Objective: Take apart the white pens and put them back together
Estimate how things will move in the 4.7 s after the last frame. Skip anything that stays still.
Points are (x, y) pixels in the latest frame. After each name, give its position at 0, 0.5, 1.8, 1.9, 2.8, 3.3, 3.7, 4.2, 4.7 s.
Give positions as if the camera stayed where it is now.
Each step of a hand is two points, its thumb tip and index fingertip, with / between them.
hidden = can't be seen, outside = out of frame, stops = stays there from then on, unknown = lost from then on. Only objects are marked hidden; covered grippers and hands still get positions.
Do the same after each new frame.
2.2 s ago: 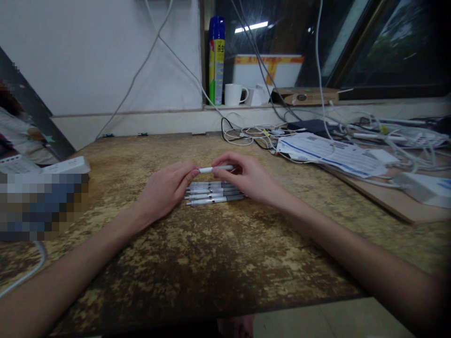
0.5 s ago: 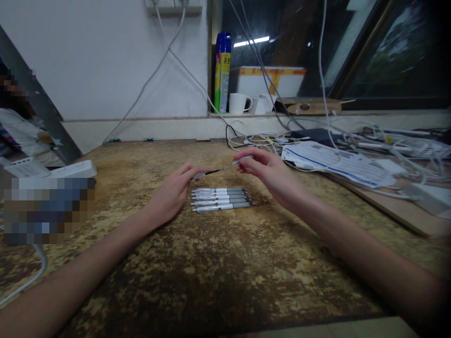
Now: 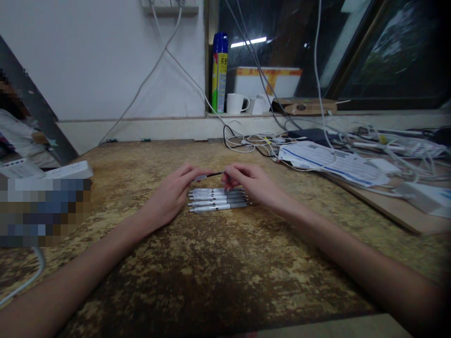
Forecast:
white pen: (199, 177) (192, 171) (195, 173) (195, 173) (197, 173) (197, 173) (194, 170) (195, 169) (200, 174)
gray pen grip section: (228, 184) (237, 171) (242, 161) (242, 161) (248, 173) (240, 169) (248, 160) (253, 157) (243, 165)
black ink refill: (212, 175) (222, 162) (217, 164) (217, 163) (223, 165) (217, 158) (219, 159) (223, 162) (216, 169)
left hand: (193, 182)/(215, 173) (187, 170)/(197, 166) (197, 177)/(196, 169) (197, 177)/(196, 169) (198, 177)/(198, 170) (199, 177)/(198, 170) (194, 173)/(196, 167) (193, 170)/(196, 166) (200, 177)/(199, 169)
right hand: (223, 169)/(224, 184) (239, 153)/(239, 171) (233, 166)/(233, 165) (233, 164)/(233, 167) (237, 150)/(241, 176) (235, 156)/(236, 169) (236, 160)/(235, 161) (240, 161)/(237, 158) (231, 169)/(228, 167)

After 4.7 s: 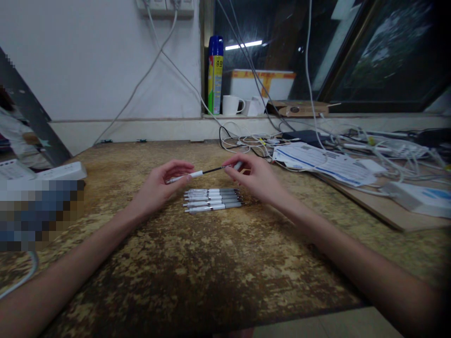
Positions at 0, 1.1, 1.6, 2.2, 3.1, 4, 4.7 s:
white pen: (195, 175) (201, 179) (196, 174) (198, 175) (206, 179) stops
gray pen grip section: (237, 166) (227, 178) (235, 163) (229, 166) (222, 175) (221, 181) (220, 180)
left hand: (195, 178)/(195, 170) (200, 183)/(198, 176) (196, 179)/(194, 173) (197, 179)/(195, 174) (201, 183)/(199, 178) stops
right hand: (226, 169)/(223, 168) (225, 165)/(219, 177) (232, 165)/(226, 163) (226, 169)/(222, 166) (215, 178)/(214, 176) stops

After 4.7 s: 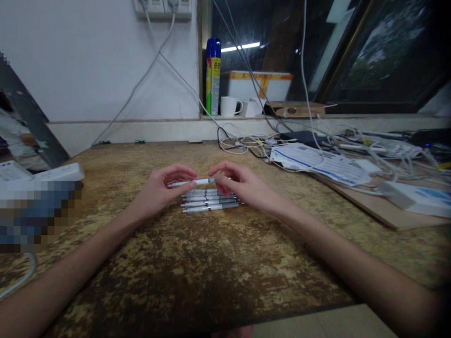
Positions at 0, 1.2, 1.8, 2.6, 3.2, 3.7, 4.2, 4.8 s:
white pen: (204, 181) (204, 180) (201, 178) (187, 185) (228, 161) (246, 167) stops
gray pen grip section: (217, 180) (215, 179) (213, 179) (180, 207) (215, 171) (233, 181) stops
left hand: (199, 186)/(197, 180) (198, 183)/(201, 183) (194, 178)/(194, 179) (194, 175)/(204, 174) (203, 184)/(206, 185) (190, 181)/(193, 184) stops
right hand: (214, 180)/(209, 178) (214, 177)/(223, 192) (212, 175)/(215, 190) (210, 174)/(205, 171) (248, 138)/(242, 147) (266, 133)/(269, 149) (268, 132)/(272, 143) (267, 133)/(270, 141)

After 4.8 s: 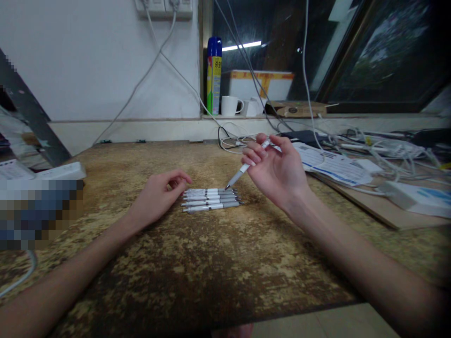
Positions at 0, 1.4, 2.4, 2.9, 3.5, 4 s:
white pen: (248, 164) (249, 164) (248, 163) (252, 161) (219, 195) (215, 181)
gray pen grip section: (235, 178) (235, 178) (234, 178) (240, 179) (247, 210) (232, 185)
left hand: (189, 183)/(192, 186) (189, 185)/(192, 188) (190, 184)/(193, 187) (190, 182)/(194, 184) (205, 189)/(207, 186) (196, 180)/(195, 179)
right hand: (268, 132)/(271, 140) (272, 129)/(272, 137) (270, 129)/(271, 136) (267, 120)/(268, 139) (208, 186)/(212, 187) (218, 176)/(220, 181)

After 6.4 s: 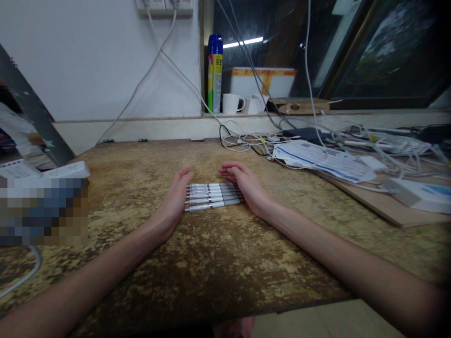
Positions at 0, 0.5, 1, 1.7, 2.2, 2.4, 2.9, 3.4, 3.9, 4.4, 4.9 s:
white pen: (213, 184) (212, 185) (212, 184) (211, 185) (211, 185) (211, 185) (211, 179) (209, 168) (210, 168) (209, 166) (209, 170)
gray pen grip section: (226, 184) (225, 185) (226, 184) (226, 184) (226, 184) (226, 184) (224, 179) (222, 168) (221, 168) (222, 166) (220, 170)
bunch of white pens: (214, 193) (213, 194) (213, 193) (213, 194) (213, 194) (213, 194) (211, 187) (209, 175) stops
white pen: (214, 205) (213, 204) (213, 203) (214, 204) (214, 204) (214, 204) (212, 195) (209, 180) stops
right hand: (228, 170)/(223, 167) (222, 175)/(217, 174) (222, 173)/(217, 171) (238, 171)/(232, 172) (235, 171)/(229, 174) (228, 180)/(225, 177) (233, 198)/(224, 179) (227, 181)/(223, 168) (237, 166)/(231, 163) (235, 169)/(229, 166) (235, 172)/(228, 168)

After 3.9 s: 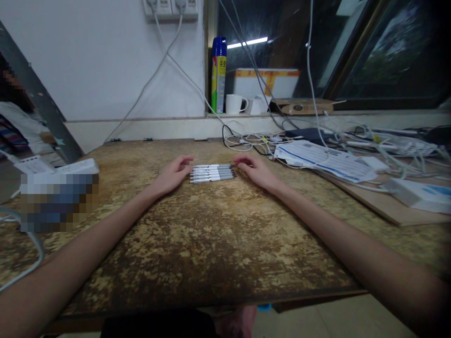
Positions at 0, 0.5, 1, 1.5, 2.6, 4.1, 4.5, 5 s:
left hand: (195, 167)/(195, 160) (195, 170)/(197, 165) (194, 171)/(197, 167) (206, 173)/(210, 171) (210, 181)/(214, 179) (213, 177)/(215, 183) (213, 180)/(212, 187) (212, 178)/(207, 189)
right hand: (239, 164)/(233, 162) (237, 168)/(230, 164) (236, 170)/(230, 167) (226, 184)/(225, 182) (222, 178)/(218, 188) (217, 180)/(216, 177) (216, 184)/(217, 181) (216, 179)/(213, 184)

